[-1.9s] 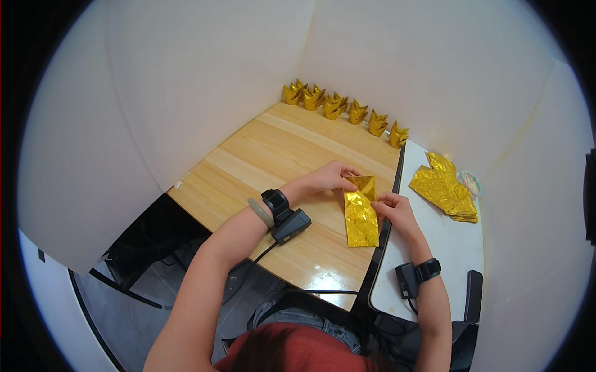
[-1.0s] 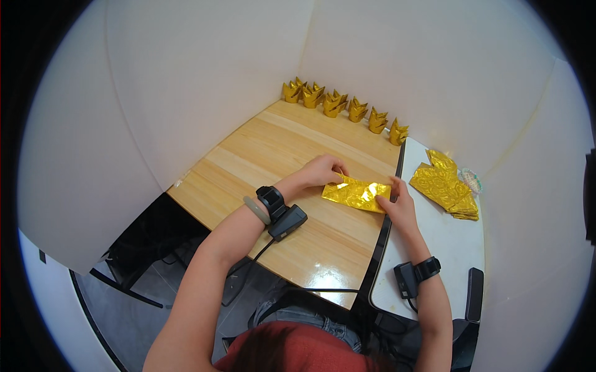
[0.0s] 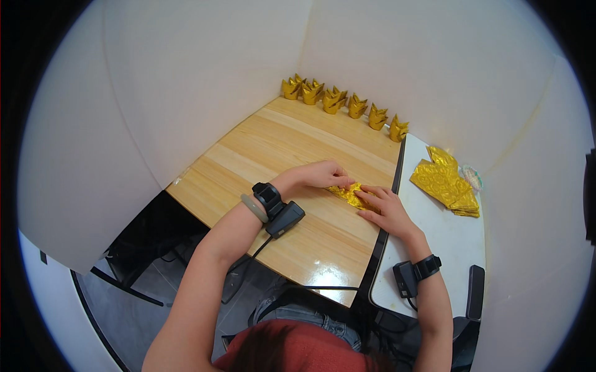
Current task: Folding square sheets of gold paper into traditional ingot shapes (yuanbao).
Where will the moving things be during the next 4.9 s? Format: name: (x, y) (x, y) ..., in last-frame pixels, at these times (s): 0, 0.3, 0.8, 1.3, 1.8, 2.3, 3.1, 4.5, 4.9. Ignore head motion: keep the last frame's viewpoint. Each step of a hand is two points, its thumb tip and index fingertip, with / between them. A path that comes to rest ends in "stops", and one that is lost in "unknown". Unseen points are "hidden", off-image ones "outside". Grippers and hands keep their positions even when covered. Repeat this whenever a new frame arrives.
gold foil paper sheet: (352, 194) (353, 195) (360, 196) (360, 195) (360, 194) (365, 194) (351, 195) stops
left hand: (346, 190)/(346, 186) (341, 194)/(347, 189) (340, 196)/(349, 189) (341, 198)/(349, 189) (343, 196)/(349, 184) (342, 197)/(347, 194) (337, 201)/(344, 187) stops
right hand: (361, 214)/(359, 194) (362, 214)/(360, 195) (381, 210)/(380, 201) (375, 200)/(378, 188) (376, 201)/(380, 192) (385, 204)/(380, 199) (363, 206)/(369, 201) stops

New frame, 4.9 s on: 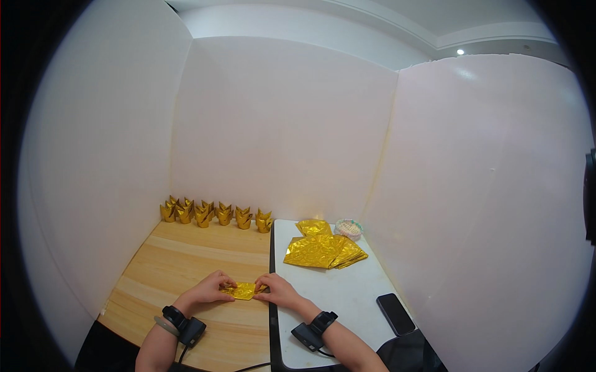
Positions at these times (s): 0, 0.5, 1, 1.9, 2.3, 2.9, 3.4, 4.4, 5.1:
left hand: (234, 301)/(235, 288) (237, 299)/(238, 285) (237, 301)/(238, 287) (240, 294)/(240, 275) (235, 293)/(237, 282) (234, 286)/(237, 275) (235, 295)/(239, 289) (240, 304)/(241, 290) (240, 286)/(239, 283)
right hand: (256, 298)/(258, 290) (261, 296)/(263, 288) (260, 297)/(263, 288) (265, 283)/(262, 272) (262, 283)/(259, 278) (258, 284)/(257, 281) (263, 290)/(259, 286) (258, 300)/(258, 290) (259, 288)/(259, 282)

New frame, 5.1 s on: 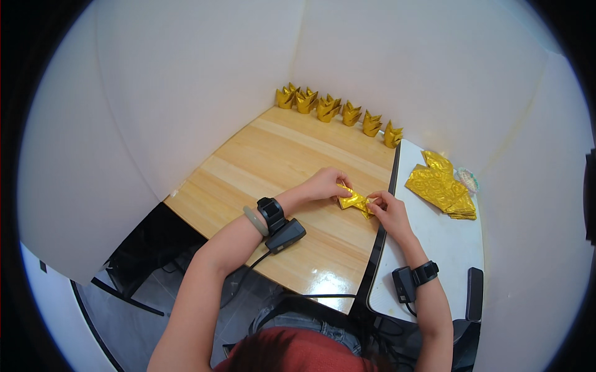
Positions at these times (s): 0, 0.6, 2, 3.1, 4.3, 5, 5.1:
left hand: (351, 196)/(350, 192) (348, 203)/(356, 200) (354, 198)/(354, 193) (352, 196)/(349, 193) (352, 196)/(352, 194) (360, 199)/(362, 194) (360, 195)/(362, 190)
right hand: (370, 205)/(371, 199) (366, 213)/(365, 206) (372, 213)/(367, 204) (367, 219)/(366, 205) (364, 212)/(367, 202) (367, 204)/(372, 193) (368, 201)/(375, 186)

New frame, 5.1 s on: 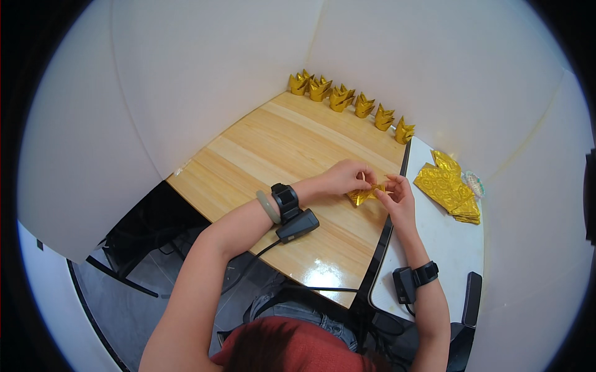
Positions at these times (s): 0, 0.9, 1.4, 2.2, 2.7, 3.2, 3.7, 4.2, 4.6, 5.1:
gold foil paper sheet: (366, 193) (363, 204) (367, 204) (361, 203) (360, 203) (364, 200) (369, 187) (371, 189) (379, 185) (381, 189)
left hand: (369, 189)/(371, 184) (351, 203)/(356, 200) (353, 203)/(359, 200) (353, 202)/(358, 195) (353, 201)/(358, 195) (360, 198)/(363, 193) (367, 184)/(368, 178) (368, 188)/(367, 184) (372, 181)/(374, 178) (374, 179)/(380, 180)
right hand: (376, 195)/(384, 181) (379, 208)/(374, 203) (386, 203)/(389, 196) (377, 208)/(374, 204) (371, 210)/(372, 206) (370, 205)/(376, 196) (378, 193)/(376, 195) (379, 192)/(376, 197) (392, 185)/(380, 182) (391, 186)/(379, 183)

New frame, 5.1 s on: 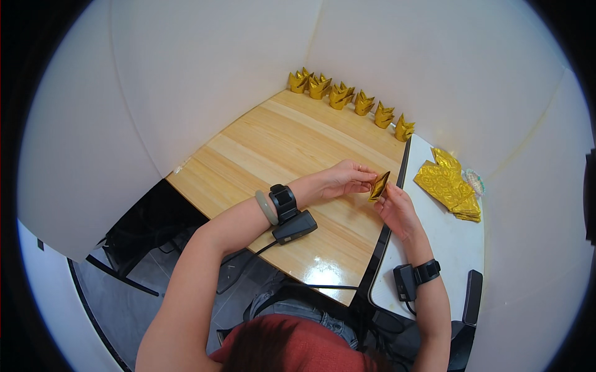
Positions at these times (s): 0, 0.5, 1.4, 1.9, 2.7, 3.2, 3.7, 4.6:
gold foil paper sheet: (380, 186) (383, 187) (368, 197) (367, 197) (356, 120) (355, 114) stops
left hand: (373, 176)/(379, 177) (374, 180)/(379, 175) (355, 196)/(367, 192) (354, 190)/(364, 190) (347, 115)/(349, 115) (346, 109)/(349, 109) (322, 108)/(329, 111) (328, 110)/(334, 109)
right hand: (390, 183)/(377, 180) (394, 181)/(382, 179) (389, 205)/(385, 192) (391, 206)/(384, 195) (380, 200)/(378, 186) (378, 200)/(375, 191) (377, 200)/(374, 192) (389, 196)/(387, 186)

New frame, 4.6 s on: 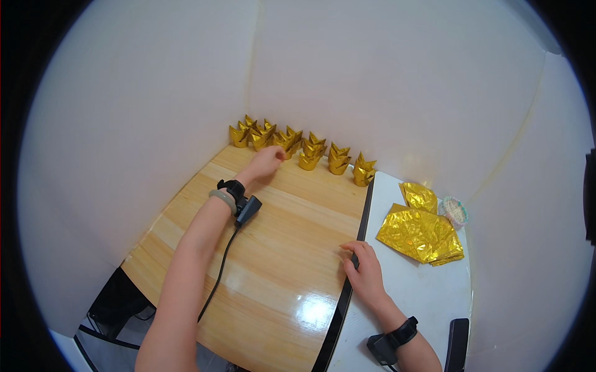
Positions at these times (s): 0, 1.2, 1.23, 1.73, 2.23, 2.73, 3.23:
left hand: (278, 161)/(285, 157) (306, 163)/(306, 162) (307, 163)/(307, 161) (305, 162)/(307, 160) (296, 153)/(296, 154) (300, 170)/(304, 166) (300, 170)/(301, 170)
right hand: (348, 261)/(346, 250) (341, 266)/(337, 259) (341, 266)/(337, 259) (340, 267)/(337, 259) (370, 250)/(373, 237) (392, 244)/(397, 243) (397, 241)/(400, 243)

